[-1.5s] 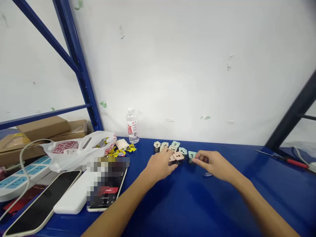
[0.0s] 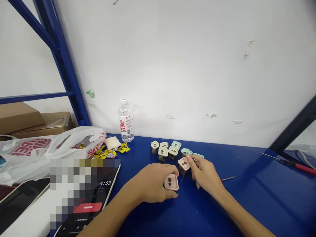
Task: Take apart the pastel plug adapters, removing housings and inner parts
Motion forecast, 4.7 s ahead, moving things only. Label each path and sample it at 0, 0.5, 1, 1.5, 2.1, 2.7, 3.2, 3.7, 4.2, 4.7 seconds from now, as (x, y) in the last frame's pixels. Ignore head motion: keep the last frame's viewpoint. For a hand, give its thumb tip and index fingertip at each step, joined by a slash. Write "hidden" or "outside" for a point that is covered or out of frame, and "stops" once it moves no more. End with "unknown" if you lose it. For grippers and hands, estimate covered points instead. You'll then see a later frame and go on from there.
pink square adapter cover: (171, 182) (164, 192) (166, 203) (163, 178) (165, 176) (169, 181) (169, 181) (170, 183) (179, 170) (172, 173)
dark translucent adapter housing: hidden (173, 196) (180, 210) (179, 196) stops
small red and blue screwdriver: (225, 180) (225, 180) (225, 180) (225, 180) (214, 175) (201, 168) (200, 168) (199, 170) (211, 166) (202, 176)
left hand: (176, 198)/(178, 179) (171, 213)/(164, 185) (175, 229)/(164, 197) (172, 189)/(165, 170) (170, 183)/(169, 162) (172, 191)/(175, 169) (173, 191)/(175, 170) (175, 192)/(177, 171) (187, 179)/(189, 162) (178, 181)/(182, 166)
right hand: (188, 155)/(186, 161) (167, 214)/(161, 187) (172, 226)/(171, 209) (186, 213)/(182, 173) (211, 170)/(211, 173) (215, 160)/(209, 162) (216, 160)/(210, 162) (213, 164)/(207, 164) (212, 154)/(210, 164) (204, 174)/(210, 189)

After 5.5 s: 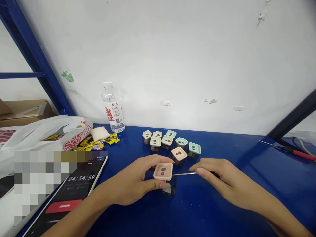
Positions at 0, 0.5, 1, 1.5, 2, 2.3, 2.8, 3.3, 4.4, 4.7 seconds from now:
pink square adapter cover: (163, 171) (166, 174) (167, 178) (162, 169) (163, 171) (164, 170) (167, 175) (164, 173) (168, 177) (167, 177)
small red and blue screwdriver: (195, 173) (189, 178) (186, 182) (188, 179) (187, 184) (187, 186) (186, 190) (180, 182) (182, 185) (180, 183)
left hand: (168, 184)/(173, 164) (171, 189)/(175, 168) (174, 202)/(176, 171) (169, 186)/(173, 166) (171, 189)/(171, 166) (171, 189)/(171, 166) (173, 198)/(175, 169) (171, 198)/(172, 170) (173, 196)/(175, 167) (173, 194)/(174, 171)
right hand: (195, 171)/(193, 177) (190, 177)/(194, 187) (190, 181)/(192, 189) (187, 181)/(192, 188) (184, 185)/(185, 193) (185, 186)/(187, 196) (185, 188)/(194, 210) (185, 188)/(184, 194) (184, 189)/(189, 194) (185, 184)/(186, 188)

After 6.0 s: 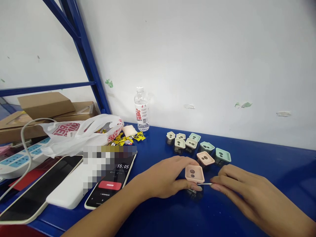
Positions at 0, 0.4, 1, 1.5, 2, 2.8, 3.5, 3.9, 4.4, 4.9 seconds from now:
pink square adapter cover: (195, 174) (194, 174) (196, 170) (197, 167) (199, 167) (208, 179) (212, 183) (213, 185) (207, 185) (203, 185)
small red and blue screwdriver: (210, 184) (213, 186) (218, 172) (209, 188) (220, 172) hidden hidden hidden (208, 170) (200, 170)
left hand: (203, 192)/(201, 170) (203, 193)/(201, 170) (200, 184)/(199, 164) (199, 173)/(201, 160) (201, 173)/(200, 160) (209, 183)/(205, 174) (204, 178)/(208, 165) (196, 171)/(189, 178) (197, 175)/(185, 182) (197, 175)/(187, 183)
right hand: (217, 184)/(215, 190) (218, 186)/(218, 194) (225, 175)/(219, 180) (216, 187)/(208, 191) (225, 175)/(216, 178) (215, 182)/(212, 193) (203, 192)/(209, 188) (211, 184)/(219, 194) (202, 174)/(213, 195) (199, 174)/(211, 198)

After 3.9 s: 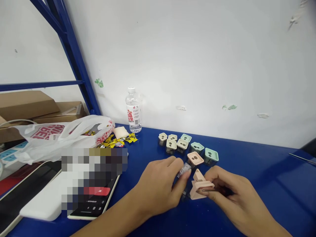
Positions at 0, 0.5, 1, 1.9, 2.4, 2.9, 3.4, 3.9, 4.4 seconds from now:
pink square adapter cover: (200, 186) (194, 186) (191, 187) (183, 189) (185, 187) (227, 177) (233, 168) (235, 169) (235, 169)
dark translucent adapter housing: (185, 194) (185, 194) (185, 194) (182, 199) (183, 197) (221, 183) (228, 175) stops
small red and blue screwdriver: hidden (196, 171) (189, 172) (192, 176) (197, 194) (228, 176) (236, 170) (234, 178) (197, 184)
cream square adapter cover: (171, 144) (171, 144) (171, 144) (171, 144) (171, 144) (171, 144) (172, 144) (172, 145) (176, 163)
dark translucent adapter housing: (171, 151) (171, 151) (171, 151) (171, 151) (171, 151) (171, 151) (174, 151) (171, 152) (176, 172)
left hand: (185, 173)/(179, 180) (186, 176)/(175, 184) (186, 176)/(177, 185) (180, 168)/(181, 176) (163, 156)/(168, 153) (166, 158)/(171, 145) (174, 166)/(178, 151) (167, 156)/(169, 148) (182, 169)/(179, 151)
right hand: (199, 186)/(206, 194) (191, 175)/(201, 196) (188, 176)/(199, 199) (186, 178)/(190, 184) (182, 204)/(183, 187) (228, 186)/(224, 178) (233, 177)/(225, 169) (224, 183)/(222, 174) (189, 183)/(189, 169)

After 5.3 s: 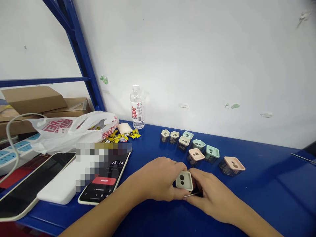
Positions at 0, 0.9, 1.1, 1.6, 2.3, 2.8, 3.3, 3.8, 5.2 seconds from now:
small red and blue screwdriver: (195, 194) (199, 184) (202, 173) (201, 175) (199, 170) (200, 173) (200, 171) (200, 172) (202, 172)
cream square adapter cover: (184, 180) (180, 159) (181, 158) (183, 161) (185, 160) (186, 163) (186, 163) (184, 160) (185, 159)
dark translucent adapter housing: (194, 187) (184, 180) stops
left hand: (188, 195)/(185, 179) (182, 166)/(190, 156) (184, 162)/(193, 155) (185, 164)/(194, 157) (188, 163)/(192, 156) (189, 167)/(194, 159) (189, 167)/(194, 158) (188, 163)/(192, 156) (187, 161)/(192, 154)
right hand: (186, 194)/(192, 191) (195, 187)/(190, 170) (202, 173)/(208, 190) (200, 175)/(212, 197) (206, 174)/(201, 173) (203, 174)/(211, 183) (204, 172)/(205, 177) (206, 172)/(207, 179) (205, 171)/(209, 185)

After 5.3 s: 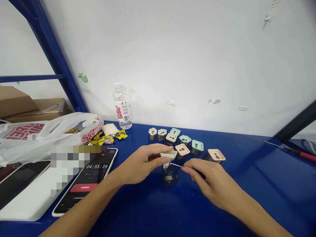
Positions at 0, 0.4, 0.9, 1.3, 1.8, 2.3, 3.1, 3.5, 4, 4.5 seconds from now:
small red and blue screwdriver: (184, 167) (184, 171) (183, 168) (180, 168) (181, 170) (184, 167) (182, 166) (183, 169) (190, 167) (191, 173)
cream square adapter cover: (168, 157) (170, 159) (169, 156) (168, 159) (168, 160) (168, 157) (171, 163) (175, 172) (169, 158) (179, 175)
left hand: (170, 159)/(175, 152) (171, 163)/(179, 153) (171, 158)/(175, 152) (171, 162)/(175, 156) (171, 163)/(175, 158) (170, 161)/(175, 150) (172, 170)/(178, 150) (179, 173)/(183, 167) (173, 158)/(171, 153) (176, 169)/(175, 165)
right hand: (186, 166)/(190, 179) (185, 169)/(191, 184) (186, 170)/(182, 173) (185, 169)/(182, 172) (185, 170)/(186, 178) (187, 168)/(186, 173) (188, 169)/(180, 171) (187, 172)/(180, 178) (185, 168)/(180, 168) (182, 173)/(182, 177)

